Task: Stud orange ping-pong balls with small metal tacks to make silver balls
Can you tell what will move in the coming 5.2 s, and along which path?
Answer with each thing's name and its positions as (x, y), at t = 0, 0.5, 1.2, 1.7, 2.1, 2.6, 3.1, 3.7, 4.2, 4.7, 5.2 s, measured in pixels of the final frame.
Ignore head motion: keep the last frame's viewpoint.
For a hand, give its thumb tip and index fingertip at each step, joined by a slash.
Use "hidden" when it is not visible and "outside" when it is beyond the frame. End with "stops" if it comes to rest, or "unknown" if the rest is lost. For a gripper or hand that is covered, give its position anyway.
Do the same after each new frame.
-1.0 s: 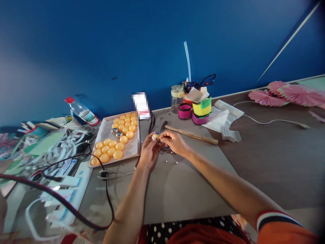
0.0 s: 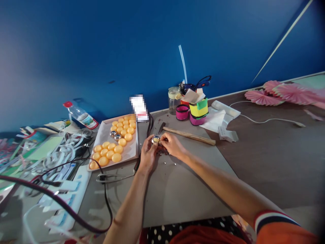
left hand: (157, 142)/(154, 136) (154, 141)/(151, 134) (154, 141)/(151, 136) (155, 142)/(153, 136) (156, 143)/(153, 137) (157, 144)/(154, 137) (153, 141)/(151, 136) stops
right hand: (160, 142)/(162, 142) (168, 144)/(166, 143) (162, 138)/(162, 140) (159, 141)/(160, 142) (158, 142)/(159, 142) (158, 142)/(161, 142) (163, 143)/(161, 142) (167, 143)/(165, 145) (165, 138)/(168, 135) (162, 137)/(163, 137) (159, 140)/(160, 140)

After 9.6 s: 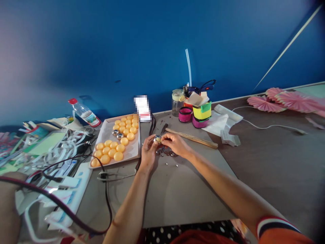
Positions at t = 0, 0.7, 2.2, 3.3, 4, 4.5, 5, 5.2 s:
left hand: (157, 142)/(155, 136) (158, 142)/(156, 137) (149, 138)/(151, 135) (149, 138)/(151, 134) (151, 138)/(152, 134) (152, 139)/(153, 135) stops
right hand: (162, 142)/(162, 143) (162, 142)/(164, 143) (172, 144)/(170, 146) (167, 136)/(167, 136) (166, 139)/(167, 137) (164, 140)/(165, 137) (162, 141)/(163, 141) (162, 141)/(163, 141)

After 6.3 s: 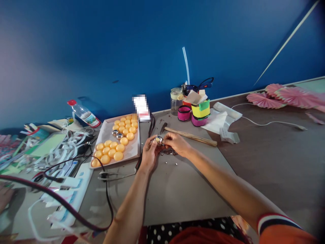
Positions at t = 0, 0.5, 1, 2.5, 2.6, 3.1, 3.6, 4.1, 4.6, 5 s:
partly tack-studded orange ping-pong ball: (158, 141) (151, 138) (151, 138) (152, 138) (152, 138) (153, 137) (155, 137) (156, 138) (158, 140) (158, 140)
left hand: (156, 141)/(157, 137) (147, 138)/(149, 134) (148, 137)/(149, 134) (149, 138)/(149, 134) (149, 138)/(149, 134) (151, 139)/(149, 134) (154, 140)/(151, 135) (156, 141)/(153, 136) (158, 141)/(156, 137) (159, 143)/(156, 138)
right hand: (160, 142)/(165, 142) (171, 140)/(167, 142) (170, 143)/(168, 144) (171, 143)/(169, 145) (170, 143)/(168, 144) (163, 137)/(164, 139) (162, 140)/(162, 139) stops

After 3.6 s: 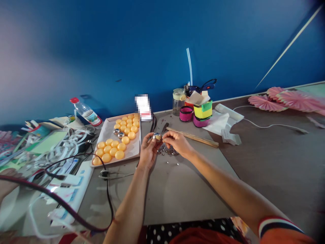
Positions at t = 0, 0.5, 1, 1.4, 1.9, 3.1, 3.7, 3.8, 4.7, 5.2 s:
right hand: (164, 139)/(164, 139) (163, 141)/(163, 141) (165, 141)/(165, 142) (164, 141)/(166, 141) (167, 146)/(164, 144) (167, 136)/(166, 136) (165, 139)/(164, 139) (165, 139)/(165, 140) (168, 141)/(164, 139) (165, 147)/(164, 148)

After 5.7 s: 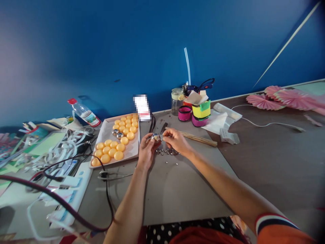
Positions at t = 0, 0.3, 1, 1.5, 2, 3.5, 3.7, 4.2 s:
left hand: (154, 139)/(152, 135) (156, 140)/(154, 136) (158, 142)/(156, 136) (162, 143)/(159, 138) (155, 140)/(153, 135) (151, 138)/(149, 134) stops
right hand: (164, 138)/(165, 137) (162, 139)/(162, 139) (162, 141)/(162, 142) (161, 141)/(162, 138) (167, 143)/(163, 141) (163, 150)/(163, 152) (164, 145)/(162, 146) (164, 139)/(162, 140)

